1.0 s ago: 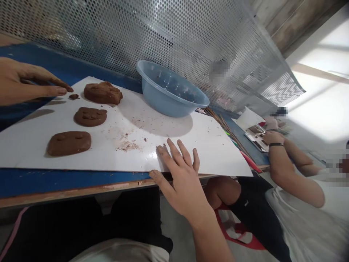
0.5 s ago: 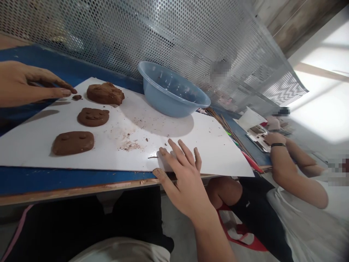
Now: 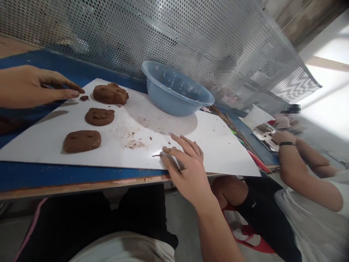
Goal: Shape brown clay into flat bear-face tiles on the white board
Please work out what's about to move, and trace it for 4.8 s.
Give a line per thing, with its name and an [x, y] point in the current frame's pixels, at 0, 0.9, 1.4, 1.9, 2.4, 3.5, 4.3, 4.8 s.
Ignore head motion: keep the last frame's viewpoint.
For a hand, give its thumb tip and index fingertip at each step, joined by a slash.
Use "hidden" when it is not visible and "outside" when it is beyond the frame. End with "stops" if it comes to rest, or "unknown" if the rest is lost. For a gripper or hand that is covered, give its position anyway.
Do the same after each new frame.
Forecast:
right hand: [165, 157]/[161, 153] [162, 154]/[158, 158] [160, 161]/[158, 147] [153, 178]/[154, 156] [154, 169]/[154, 153] [153, 179]/[156, 153] [148, 172]/[155, 148] [147, 181]/[157, 150]

